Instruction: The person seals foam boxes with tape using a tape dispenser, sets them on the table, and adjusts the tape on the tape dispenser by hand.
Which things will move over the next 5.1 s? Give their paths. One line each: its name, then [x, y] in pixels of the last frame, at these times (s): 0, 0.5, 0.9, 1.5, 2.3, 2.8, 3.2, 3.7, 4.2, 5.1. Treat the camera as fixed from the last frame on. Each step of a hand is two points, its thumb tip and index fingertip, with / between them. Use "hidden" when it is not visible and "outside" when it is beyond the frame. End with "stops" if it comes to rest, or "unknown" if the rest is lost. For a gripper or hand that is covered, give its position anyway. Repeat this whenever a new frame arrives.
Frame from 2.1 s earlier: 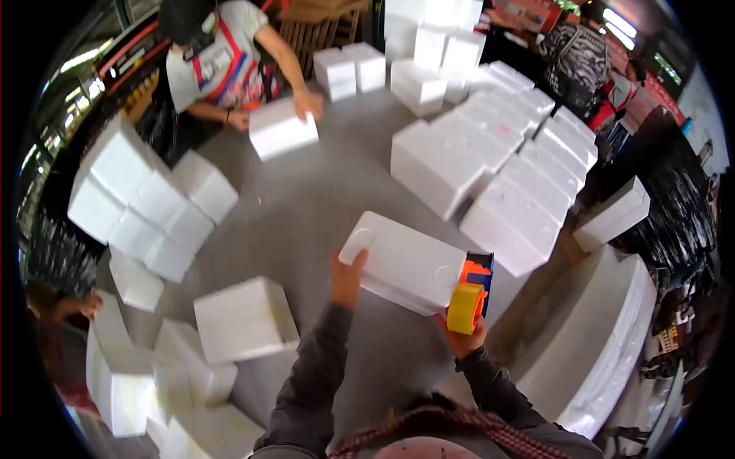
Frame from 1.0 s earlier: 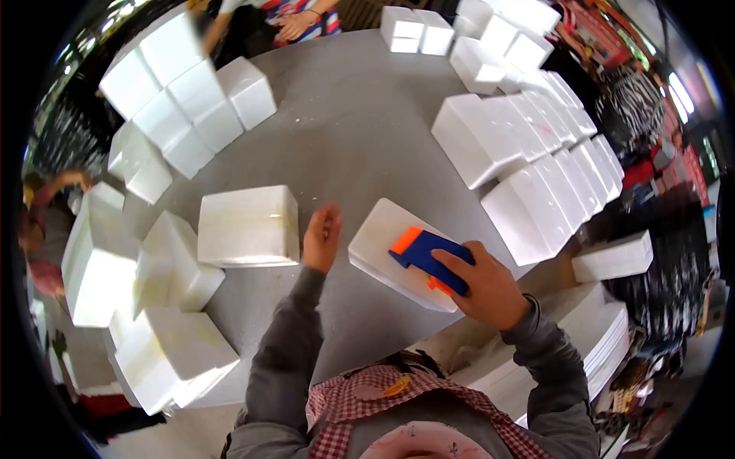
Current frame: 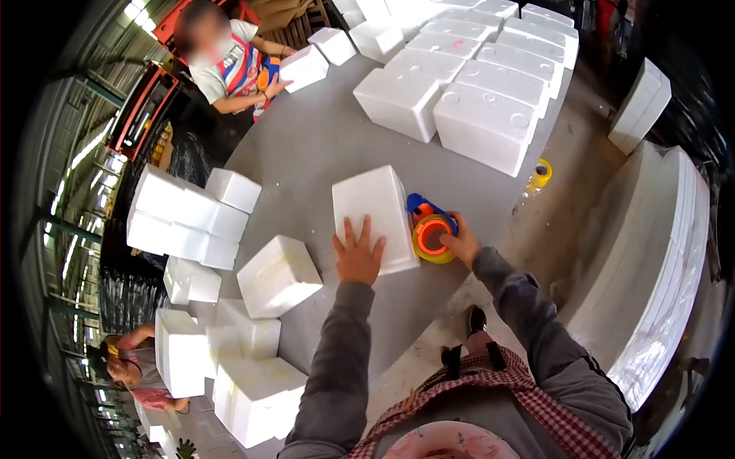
blue and orange tape dispenser: [432, 229] [464, 326] [422, 306] [343, 256] [440, 210] [449, 244] [485, 287] [482, 220] [355, 208] [484, 196]
white foam box: [374, 220] [376, 259] [371, 255] [371, 255] [366, 209] [378, 216] [384, 222] [392, 215] [232, 284] [232, 284]
left hand: [382, 242]/[366, 219] [396, 254]/[387, 232] [354, 287]/[372, 289] [327, 247]/[333, 248] [345, 207]/[328, 186] [379, 233]/[365, 213] [403, 212]/[390, 192] [329, 229]/[318, 225] [221, 222]/[207, 211] [374, 214]/[361, 215]
right hand: [442, 238]/[444, 212] [470, 333]/[478, 303] [447, 332]/[430, 306] [374, 274]/[341, 255] [454, 237]/[454, 208] [455, 260]/[457, 232] [496, 303]/[497, 270] [490, 241]/[475, 224] [382, 227]/[364, 218] [501, 208]/[492, 187]

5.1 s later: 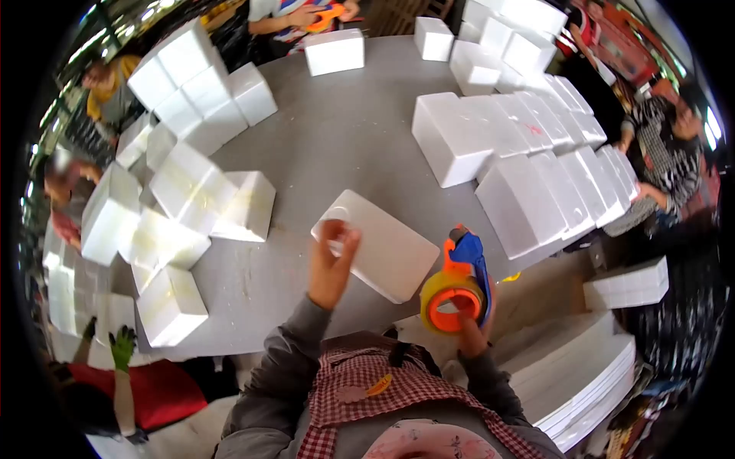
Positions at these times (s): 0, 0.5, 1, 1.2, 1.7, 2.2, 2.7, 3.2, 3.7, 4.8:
blue and orange tape dispenser: [457, 285] [385, 243] [412, 285] [429, 320] [367, 279] [348, 303] [342, 352] [285, 375] [287, 333] [360, 347]
white foam box: [377, 246] [377, 246] [360, 247] [369, 250] [299, 261] [277, 293] [290, 303] [290, 301] [254, 282] [306, 281]
left hand: [358, 237]/[346, 225] [312, 187]/[311, 194] [341, 233]/[355, 217] [338, 235]/[344, 213] [286, 254]/[277, 229] [267, 309]/[256, 282] [298, 330]/[291, 303] [307, 310]/[311, 295] [258, 289]/[268, 302] [242, 270]/[256, 254]
right hand: [463, 307]/[468, 282] [414, 280]/[400, 239] [433, 325]/[423, 285] [431, 351]/[440, 328] [377, 295]/[387, 267] [349, 317]/[370, 300] [340, 372]/[359, 356] [294, 384]/[296, 357] [303, 365]/[288, 343] [366, 373]/[371, 354]

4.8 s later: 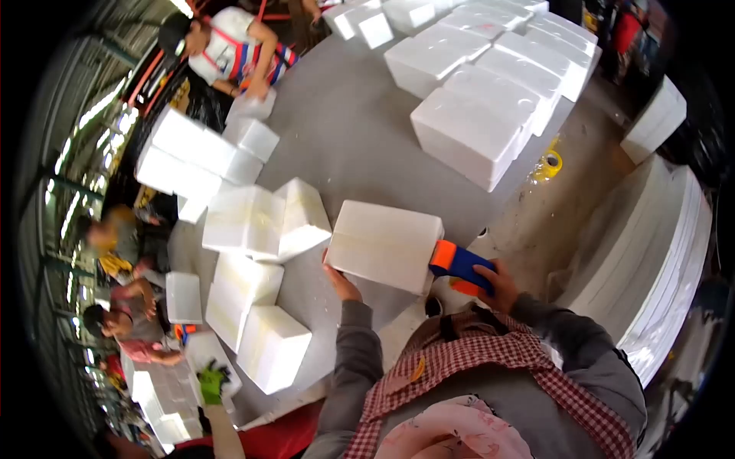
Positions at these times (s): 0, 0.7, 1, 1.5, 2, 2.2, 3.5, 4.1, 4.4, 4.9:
blue and orange tape dispenser: [463, 267] [422, 207] [457, 296] [431, 325] [445, 211] [369, 278] hidden [321, 229] [360, 242] [604, 85]
white foam box: [243, 220] [243, 220] [243, 220] [243, 220] [243, 220] [243, 220] [214, 275] hidden hidden hidden
white foam box: [385, 246] [383, 220] [386, 230] [380, 241] [387, 231] [298, 312] [230, 352] hidden hidden hidden
pile of taped white foam boxes: [262, 293] [262, 293] [262, 293] [262, 293] [262, 293] [262, 293] [220, 317] [204, 321] [204, 321] hidden
left hand: [322, 264]/[329, 248] [369, 248]/[352, 228] [397, 241]/[378, 223] [404, 221]/[388, 198] [332, 245]/[336, 240] [241, 310]/[239, 311] [246, 391]/[252, 388] [244, 386]/[246, 384] [272, 299]/[273, 294] [449, 169]/[444, 170]
right hand: [481, 292]/[475, 265] [430, 212]/[434, 189] [463, 312]/[470, 279] [449, 339]/[440, 300] [471, 228]/[449, 220] [384, 289]/[363, 279] [232, 236]/[232, 245] [289, 239]/[276, 217] [381, 231]/[372, 225] [587, 98]/[589, 91]

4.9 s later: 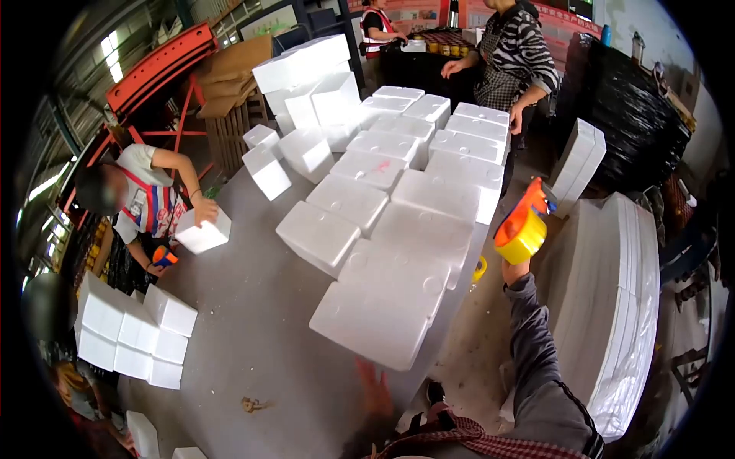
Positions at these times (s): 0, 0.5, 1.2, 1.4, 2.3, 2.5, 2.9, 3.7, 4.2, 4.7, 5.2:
blue and orange tape dispenser: [524, 224] [522, 171] [514, 186] [512, 196] [230, 303] [279, 292] [423, 129] [424, 111] [421, 112] [417, 112] [363, 136]
white foam box: [465, 174] [464, 180] [470, 198] [469, 210] [226, 336] stops
row of white foam boxes: [408, 262] [403, 265] [386, 283] [377, 292] [184, 389] stops
row of white foam boxes with red mark: [365, 184] [365, 184] [365, 184] [365, 184] [365, 184] [365, 184] [359, 192] [359, 203] [364, 206] [342, 212] [303, 235]
left hand: [361, 369]/[358, 359] [360, 351]/[370, 342] [328, 362]/[336, 354] [303, 376]/[313, 367] [214, 441]/[212, 437] [288, 393]/[287, 388] [308, 280]/[315, 273] [303, 276]/[312, 267] [280, 278]/[285, 271] [272, 248]/[276, 243] [256, 337]/[264, 333]
right hand: [503, 242]/[505, 231] [512, 180]/[508, 174] [511, 198]/[502, 191] [507, 217]/[498, 209] [238, 316]/[232, 310] [288, 285]/[267, 292] [425, 142]/[420, 140] [432, 111]/[430, 111] [430, 133]/[423, 130] [419, 127]/[412, 130] [372, 147]/[365, 151]

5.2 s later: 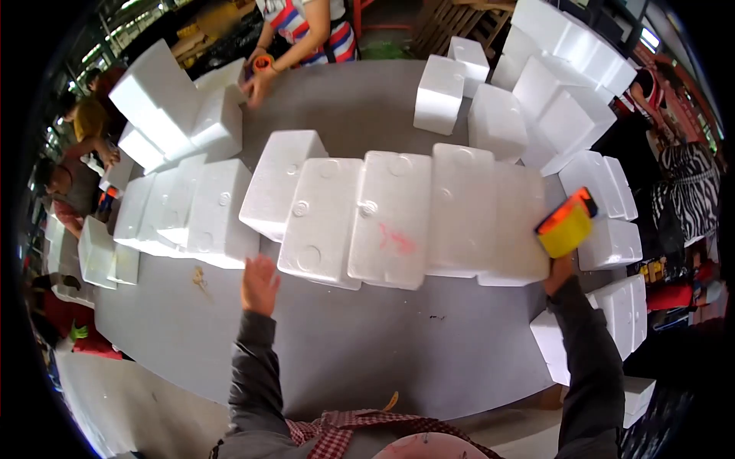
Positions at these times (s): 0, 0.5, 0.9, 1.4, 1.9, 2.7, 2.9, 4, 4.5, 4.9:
blue and orange tape dispenser: [565, 223] [564, 225] [448, 342] [285, 257] [269, 415] [270, 446] [218, 433] [196, 404] [319, 422] [313, 383]
white foam box: [220, 213] [220, 213] [220, 213] [225, 214] [233, 356] [206, 378] [188, 367] [188, 367] [221, 366] [257, 335]
left hand: [245, 259]/[262, 254] [335, 335]/[339, 323] [220, 317]/[225, 308] [200, 240]/[220, 243] [235, 396]/[244, 394] [197, 354]/[188, 336] [161, 401]/[177, 400] [186, 320]/[183, 308] [207, 387]/[195, 361] [233, 339]/[237, 317]
right hand: [556, 238]/[546, 227] [555, 232]/[542, 226] [472, 353]/[437, 326] [264, 262]/[270, 248] [244, 394]/[264, 378] outside/[276, 442] [230, 458]/[226, 450] [218, 429]/[191, 407] [321, 438]/[332, 428] [313, 408]/[334, 393]

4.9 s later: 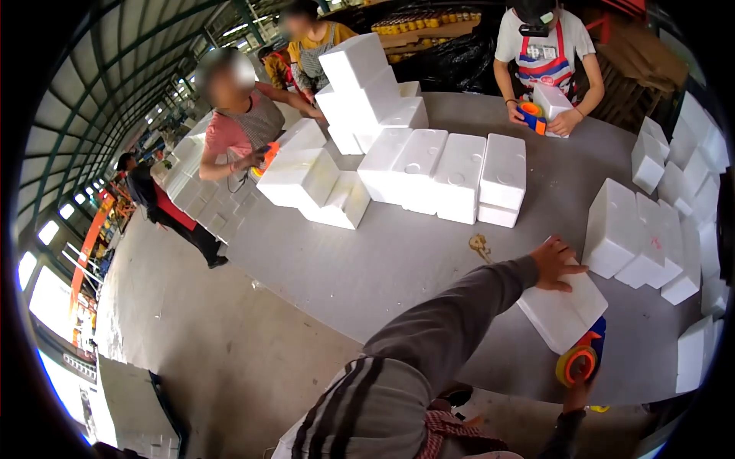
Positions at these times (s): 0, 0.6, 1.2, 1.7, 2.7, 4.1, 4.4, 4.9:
blue and orange tape dispenser: [582, 353] [539, 364] [478, 411] [469, 395] [510, 309] [535, 384] [532, 381] [505, 388]
white foam box: [560, 301] [535, 301] [506, 313] [505, 313] [505, 313] [521, 316] [555, 298] [529, 328]
left hand: [569, 291]/[584, 269] [516, 326]/[526, 293] [519, 337]/[536, 316] [486, 305]/[489, 301] [486, 262]/[503, 277] [495, 268]/[488, 241] [560, 267]/[565, 244] [513, 339]/[526, 312]
right hand: [581, 375]/[592, 364] [537, 377]/[554, 374] [462, 422]/[487, 416] [461, 421]/[478, 402] [507, 342]/[517, 316] [529, 404]/[553, 388] [523, 392]/[549, 387] [493, 398]/[516, 395]

